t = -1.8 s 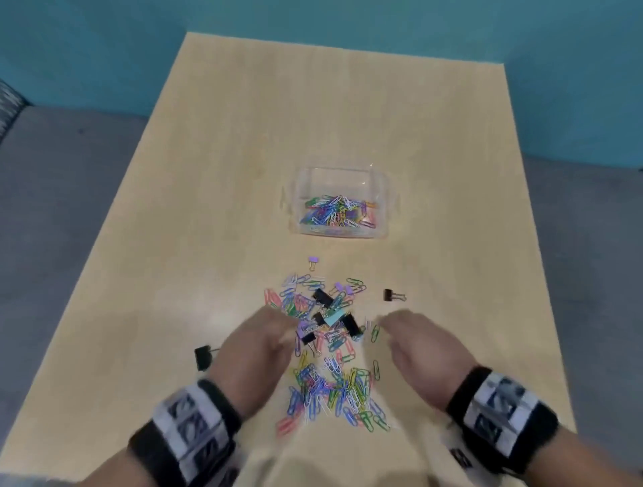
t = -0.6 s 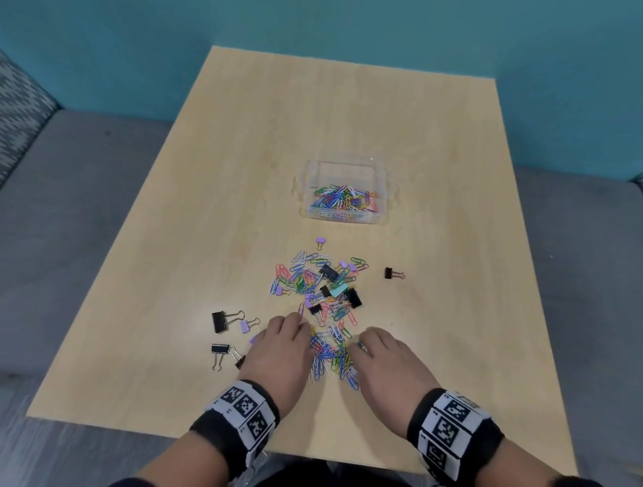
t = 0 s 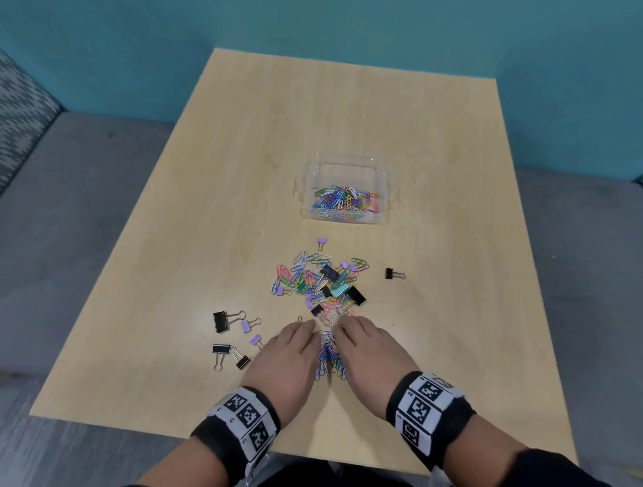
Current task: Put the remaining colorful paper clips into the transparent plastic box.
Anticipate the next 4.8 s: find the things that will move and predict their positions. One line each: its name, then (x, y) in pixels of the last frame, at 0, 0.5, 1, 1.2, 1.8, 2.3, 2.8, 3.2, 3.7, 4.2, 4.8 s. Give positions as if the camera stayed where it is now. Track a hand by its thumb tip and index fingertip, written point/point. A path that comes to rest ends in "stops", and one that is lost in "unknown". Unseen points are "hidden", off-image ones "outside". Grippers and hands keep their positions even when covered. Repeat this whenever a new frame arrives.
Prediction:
bunch of colorful paper clips: (330, 355) (326, 361) (320, 359) (318, 360) (311, 363) (311, 363) (319, 364) (329, 359) (334, 351) (336, 342) (347, 190)
small black binder clip: (316, 310) (313, 306) (260, 330) stops
left hand: (310, 359)/(313, 337) (308, 360)/(315, 337) (294, 359)/(304, 338) (305, 375)/(320, 353) (296, 331)/(294, 303) (283, 334)/(280, 318) (304, 379)/(300, 343) (323, 370)/(325, 325) (308, 361)/(317, 353) (320, 346)/(322, 346) (343, 179)/(341, 176)
right hand: (352, 369)/(342, 335) (350, 368)/(337, 332) (349, 362)/(330, 323) (340, 363)/(328, 331) (351, 374)/(337, 346) (351, 382)/(337, 351) (343, 386)/(336, 346) (344, 384)/(336, 334) (368, 359)/(347, 340) (357, 347)/(360, 343) (356, 187)/(359, 182)

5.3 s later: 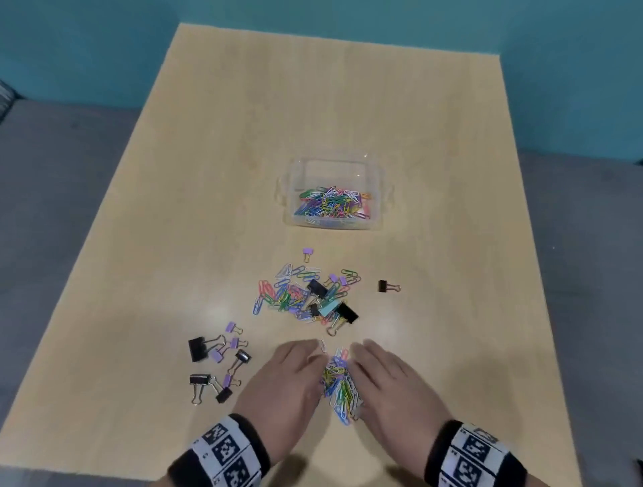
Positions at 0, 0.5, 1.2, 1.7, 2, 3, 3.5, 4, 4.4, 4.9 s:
bunch of colorful paper clips: (340, 384) (326, 385) (326, 385) (326, 385) (328, 382) (325, 382) (325, 382) (325, 382) (333, 383) (334, 386)
left hand: (318, 386)/(326, 363) (265, 334)/(260, 303) (262, 333)/(258, 295) (271, 339)/(272, 300) (286, 396)/(279, 364) (267, 314)/(292, 274) (263, 345)/(273, 305) (275, 361)/(279, 319) (291, 397)/(289, 365) (300, 399)/(299, 365)
right hand: (362, 413)/(355, 371) (382, 307)/(356, 275) (381, 318)/(358, 283) (380, 367)/(372, 321) (384, 415)/(376, 378) (385, 417)/(367, 373) (370, 333)/(343, 295) (374, 320)/(352, 293) (384, 399)/(367, 359) (373, 339)/(343, 303)

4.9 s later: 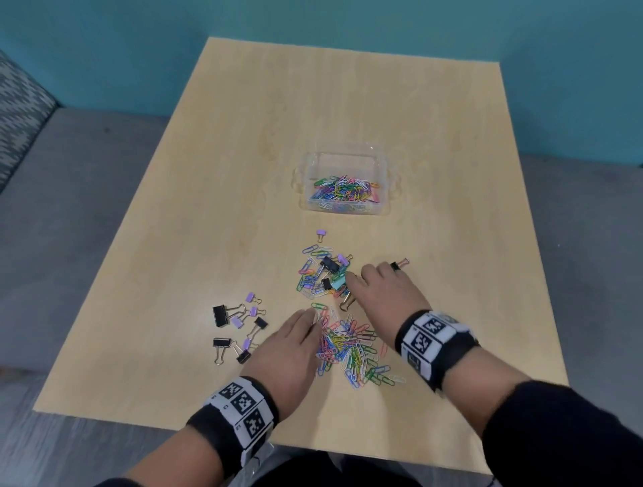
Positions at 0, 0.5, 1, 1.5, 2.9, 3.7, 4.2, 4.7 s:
bunch of colorful paper clips: (348, 349) (348, 349) (348, 349) (336, 351) (335, 340) (347, 178) (344, 183) hidden
large black binder clip: (351, 294) (383, 290) (401, 292) stops
left hand: (314, 359)/(313, 333) (312, 358)/(312, 330) (319, 330)/(316, 309) (322, 330)/(319, 322) (307, 343)/(316, 344) (327, 183)/(331, 174) (297, 339)/(292, 345) (305, 380)/(301, 348)
right hand: (381, 307)/(354, 275) (392, 304)/(393, 294) (361, 326)/(348, 293) (362, 347)/(346, 325) (361, 338)/(352, 337) (370, 188)/(370, 184) (390, 343)/(393, 349) (363, 374)/(360, 352)

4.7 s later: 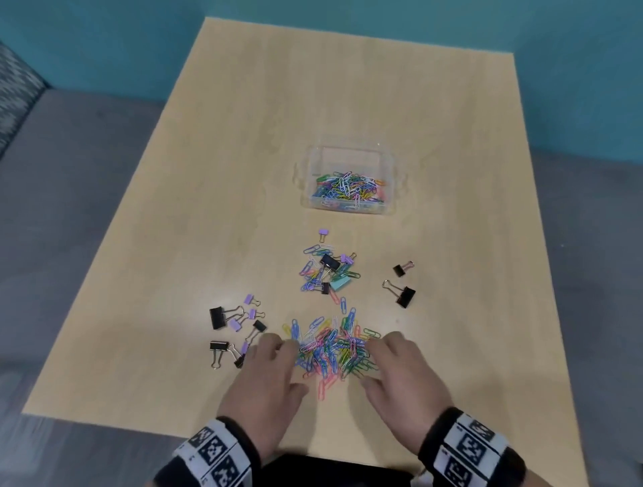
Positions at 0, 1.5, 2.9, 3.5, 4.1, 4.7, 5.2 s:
bunch of colorful paper clips: (333, 351) (338, 330) (349, 186) hidden hidden hidden hidden
black binder clip: (330, 262) (330, 262) (330, 262) (330, 262) (330, 262) (347, 256) (359, 253)
left hand: (305, 387)/(301, 354) (324, 332)/(327, 330) (305, 301)/(308, 288) (302, 322)/(305, 306) (302, 327)/(305, 310) (314, 330)/(320, 308) (305, 334)/(317, 313)
right hand: (365, 383)/(362, 359) (354, 332)/(363, 330) (393, 287)/(367, 263) (393, 278)/(374, 257) (378, 284)/(345, 254) (376, 270)/(348, 247) (376, 258)/(370, 252)

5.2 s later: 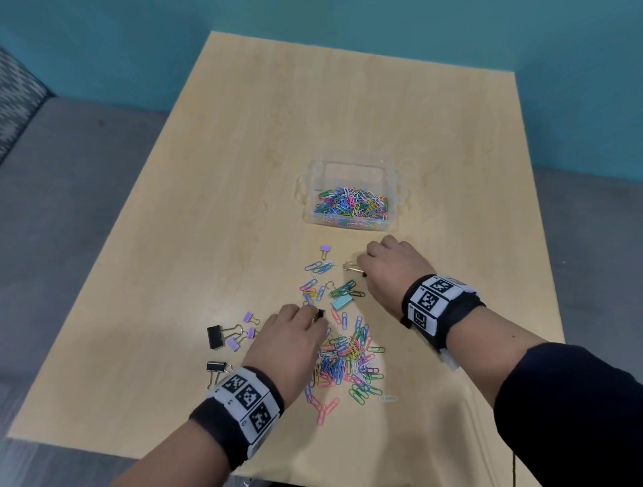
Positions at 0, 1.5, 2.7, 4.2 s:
bunch of colorful paper clips: (345, 362) (345, 362) (345, 362) (330, 369)
black binder clip: (362, 271) (398, 274) stops
small black binder clip: (320, 314) hidden (253, 314) (254, 314)
left hand: (305, 355)/(318, 334) (306, 320)/(296, 314) (240, 322)/(240, 323) (288, 406)/(295, 391)
right hand: (379, 277)/(372, 270) (384, 308)/(388, 305) (309, 282)/(308, 251) (319, 322)/(328, 284)

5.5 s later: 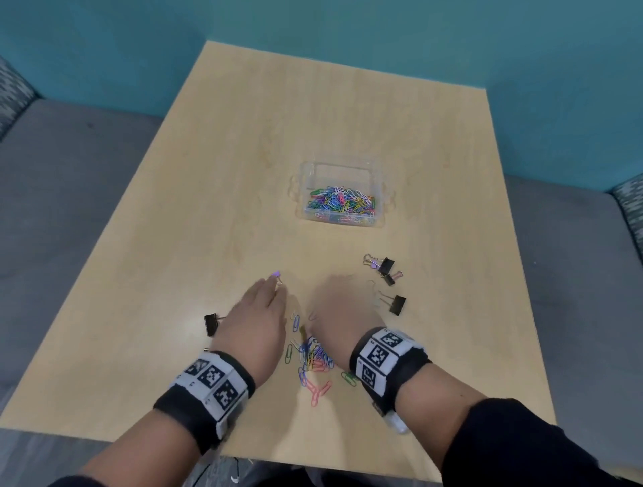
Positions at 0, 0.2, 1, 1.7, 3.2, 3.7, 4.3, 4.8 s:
bunch of colorful paper clips: (314, 356) (319, 355) (335, 351) (331, 338) (343, 198) hidden hidden hidden
left hand: (275, 324)/(280, 289) (300, 347)/(307, 307) (326, 374)/(319, 319) (312, 337)/(315, 340) (317, 325)/(326, 303) (319, 383)/(310, 327) (325, 369)/(320, 320) (309, 336)/(316, 332)
right hand: (311, 320)/(322, 282) (319, 332)/(316, 302) (338, 371)/(343, 320) (358, 346)/(346, 340) (365, 341)/(346, 316) (359, 382)/(355, 336) (340, 371)/(342, 325) (353, 340)/(348, 337)

